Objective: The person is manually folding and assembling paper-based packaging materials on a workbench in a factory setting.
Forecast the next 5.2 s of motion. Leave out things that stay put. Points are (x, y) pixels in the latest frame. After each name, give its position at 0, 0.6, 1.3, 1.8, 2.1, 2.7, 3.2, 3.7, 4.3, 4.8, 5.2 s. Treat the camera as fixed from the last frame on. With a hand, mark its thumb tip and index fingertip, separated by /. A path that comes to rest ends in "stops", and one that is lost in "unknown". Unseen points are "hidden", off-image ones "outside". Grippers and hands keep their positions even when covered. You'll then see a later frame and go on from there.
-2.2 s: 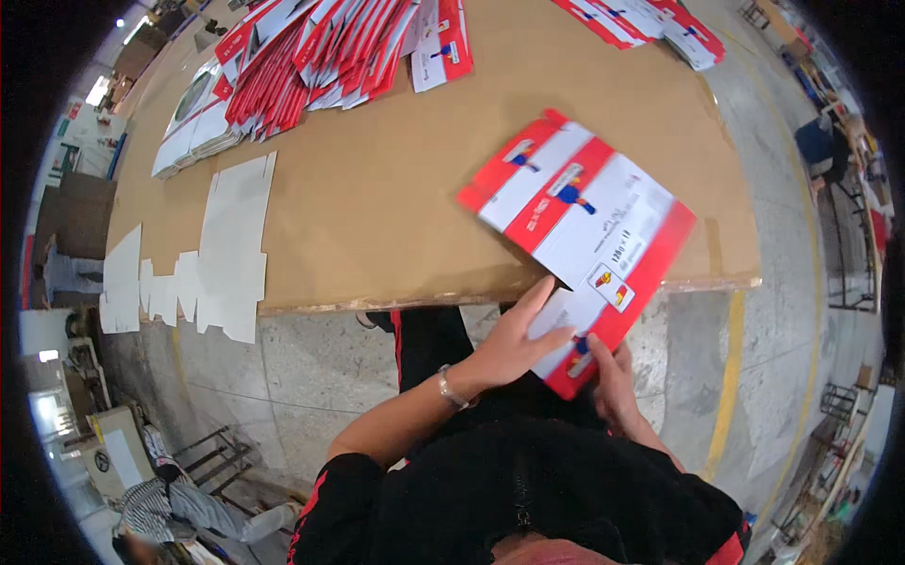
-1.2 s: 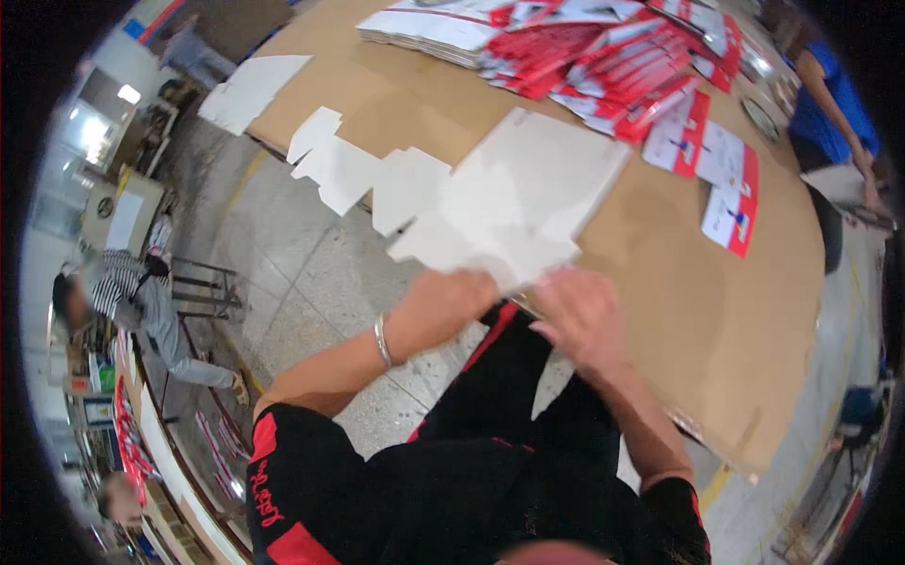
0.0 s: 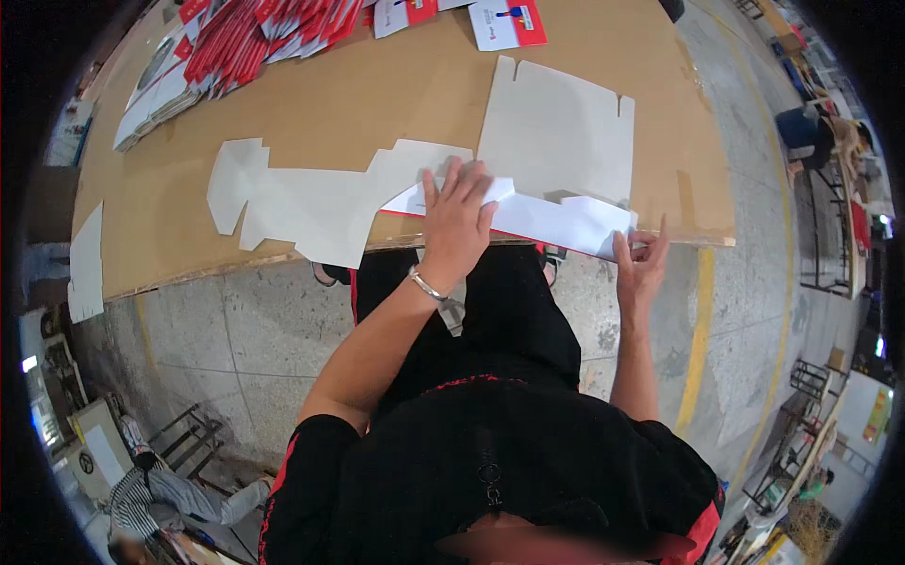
red and white printed carton: (460, 184) (524, 209) (449, 183) (460, 179) (467, 168) (493, 163) (512, 164) (519, 166) (513, 163) stops
left hand: (493, 205)/(492, 179) (538, 270)/(538, 199) (380, 244)/(381, 236) (433, 246)/(405, 184) (337, 258)/(332, 204) (367, 201)/(348, 153) (429, 221)/(435, 178) (426, 217)/(418, 173) (427, 216)/(414, 174) (430, 218)/(426, 176) (433, 217)/(423, 175)
right hand: (611, 239)/(654, 217) (610, 238)/(614, 228) (595, 198)/(582, 168) (502, 240)/(490, 198) (493, 251)/(487, 205) (515, 226)/(488, 197) (511, 222)/(480, 195) (502, 217)/(484, 186) (509, 220)/(476, 193) (511, 225)/(476, 198) (511, 228)/(476, 202)

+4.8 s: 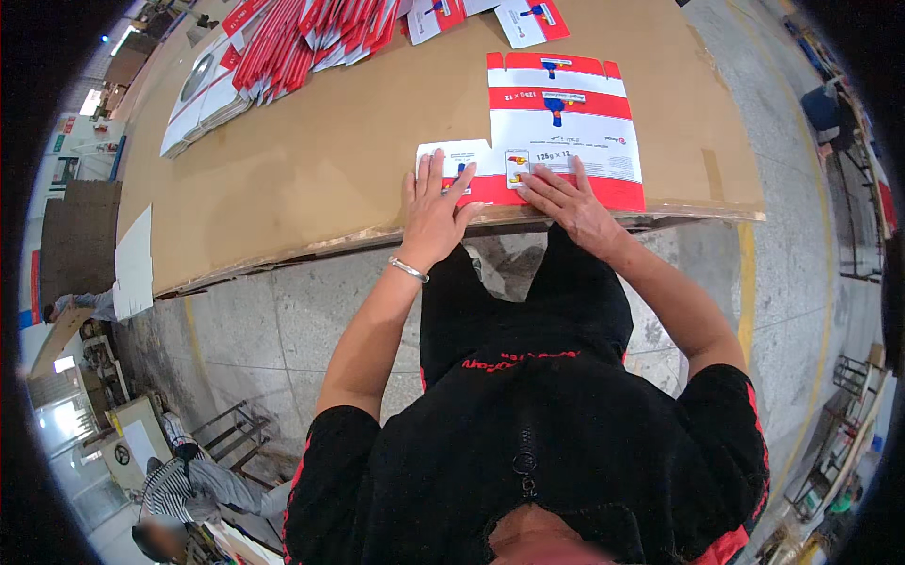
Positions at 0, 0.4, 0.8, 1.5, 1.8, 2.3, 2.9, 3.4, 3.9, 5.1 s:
red and white printed carton: (547, 144) (547, 144) (552, 138) (613, 25) outside outside stops
stack of flat white carton blanks: (133, 264) (133, 264) (133, 264) (133, 264) (133, 264) (133, 264) (133, 264) (133, 264) (133, 264) (131, 283)
left hand: (479, 205)/(473, 167) (482, 204)/(471, 166) (492, 151)/(463, 110) (496, 210)/(502, 196) (434, 231)/(444, 230) (441, 415)/(445, 417) (307, 406)/(317, 403) (176, 340)/(178, 336) (146, 324)/(152, 324) (133, 312)/(134, 311)
right hand: (554, 210)/(520, 184) (554, 213)/(520, 188) (559, 233)/(536, 203) (688, 111)/(692, 96) (554, 19)/(547, 20) (559, 91)/(561, 80) (295, 207)/(279, 172) (286, 192)/(279, 160) (252, 239)/(263, 208) (185, 304)/(191, 304)

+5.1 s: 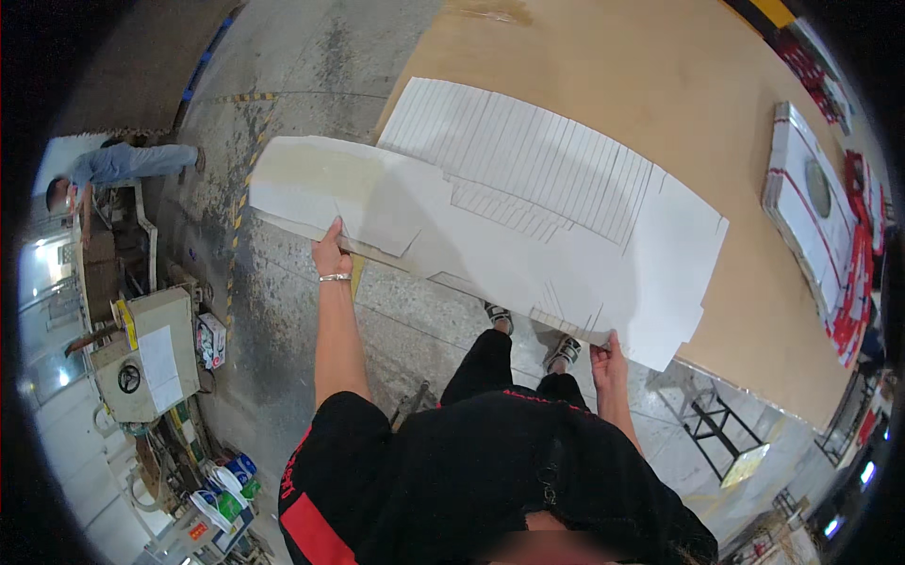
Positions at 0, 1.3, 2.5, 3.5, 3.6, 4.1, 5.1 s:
stack of flat white carton blanks: (502, 219) (740, 344) (773, 358) (795, 379) stops
red and white printed carton: hidden hidden hidden hidden hidden (794, 385) (814, 413)
left hand: (341, 221)/(328, 213) (603, 287)/(597, 288) (686, 348)/(683, 346) (785, 403)/(793, 387) (787, 406)/(794, 389) (788, 432)/(795, 409) (795, 438)/(814, 427)
right hand: (613, 334)/(607, 331) (743, 403)/(739, 402) (772, 411)/(766, 411) (811, 398)/(818, 390) (814, 400)/(819, 391) (812, 398)/(819, 390) (809, 432)/(812, 429)

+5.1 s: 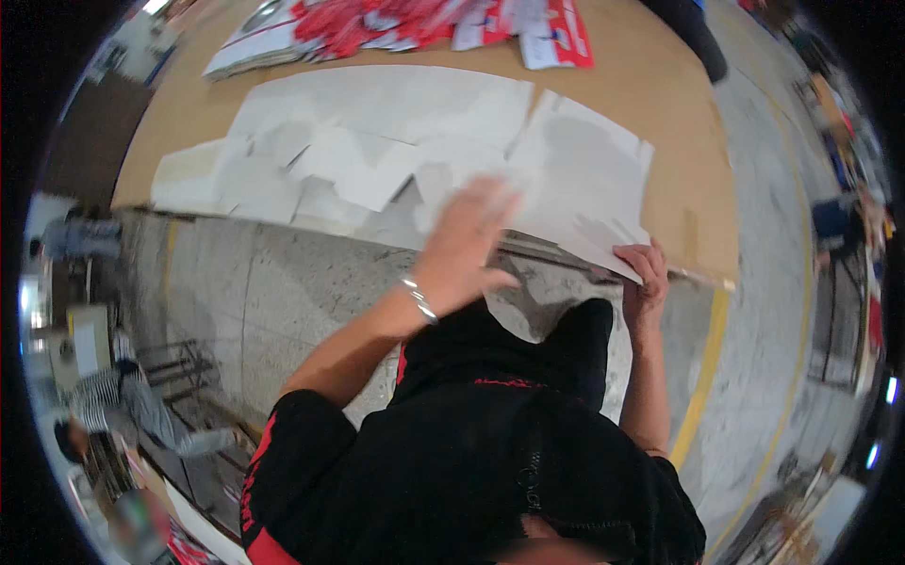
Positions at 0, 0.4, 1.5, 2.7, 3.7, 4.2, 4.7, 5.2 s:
red and white printed carton: (502, 177) (543, 190) (592, 193) (610, 205) (649, 212) (651, 212) (668, 217) (663, 219)
left hand: (507, 277)/(520, 199) (449, 202)/(479, 186) (564, 248)/(573, 231) (558, 299)/(593, 244) (516, 250)/(560, 203) (538, 161)/(511, 138) (580, 231)/(610, 205) (586, 233)/(605, 204)
right hand: (626, 270)/(617, 249) (647, 294)/(646, 278) (669, 277)/(714, 259) (678, 268)/(681, 238) (625, 275)/(638, 242) (628, 271)/(639, 243) (646, 268)/(647, 234) (631, 270)/(636, 241)

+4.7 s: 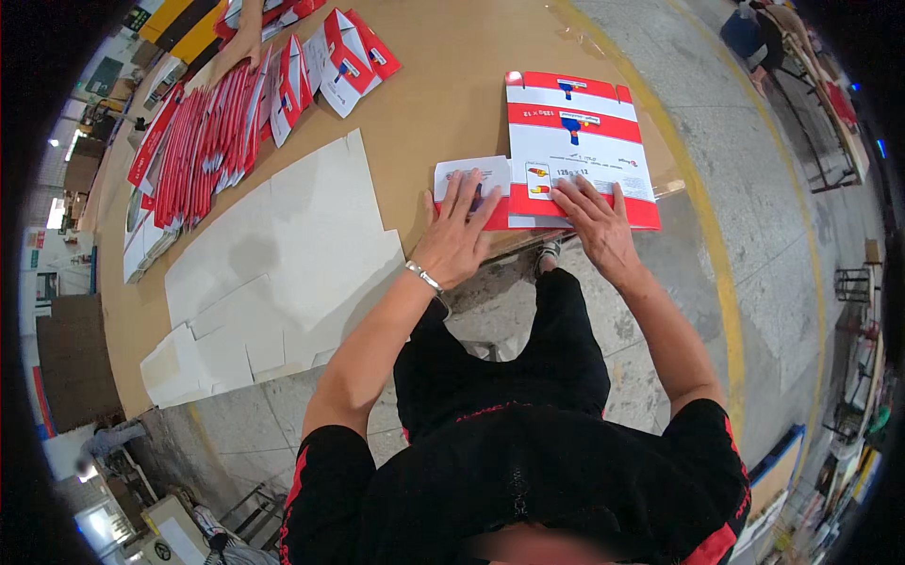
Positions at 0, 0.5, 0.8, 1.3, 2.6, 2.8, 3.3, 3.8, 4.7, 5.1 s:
red and white printed carton: (563, 162) (561, 165) (560, 166) (553, 163) (418, 39) stops
red and white printed carton: hidden hidden hidden hidden hidden hidden hidden (326, 252) (413, 243) (494, 207)
left hand: (487, 234)/(498, 190) (496, 228)/(497, 188) (502, 229)/(495, 189) (505, 174)/(480, 139) (445, 251)/(428, 205) (437, 279)/(412, 223) (427, 326)/(373, 250) (412, 339)/(357, 288) (455, 337)/(407, 263) (444, 264)/(437, 254)
right hand: (577, 223)/(555, 190) (564, 233)/(550, 203) (562, 237)/(550, 206) (558, 269)/(561, 236) (645, 372)/(646, 364) (607, 379)/(606, 372) (616, 359)/(611, 355) (654, 305)/(647, 303) (558, 238)/(545, 228) (642, 222)/(635, 207)

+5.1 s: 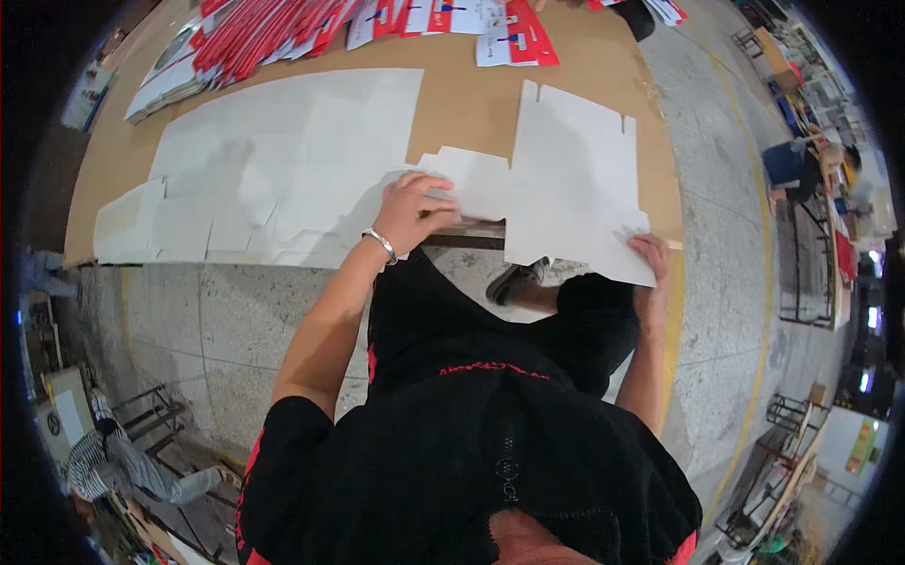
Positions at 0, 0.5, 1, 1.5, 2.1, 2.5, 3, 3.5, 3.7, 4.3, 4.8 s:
red and white printed carton: (516, 191) (522, 185) (542, 210) (542, 174) (562, 161) (563, 174) (567, 173) (583, 174) stops
left hand: (447, 220)/(445, 210) (509, 231)/(512, 213) (549, 257)/(561, 208) unknown
right hand: (634, 261)/(634, 246) (613, 243)/(650, 226) (554, 252)/(543, 247) (618, 221)/(615, 189) (622, 225)/(623, 188) (548, 251)/(558, 201) (559, 241)/(568, 204) (567, 232)/(568, 196) (560, 235)/(563, 201) (568, 247)/(566, 208) (568, 245)/(554, 207)

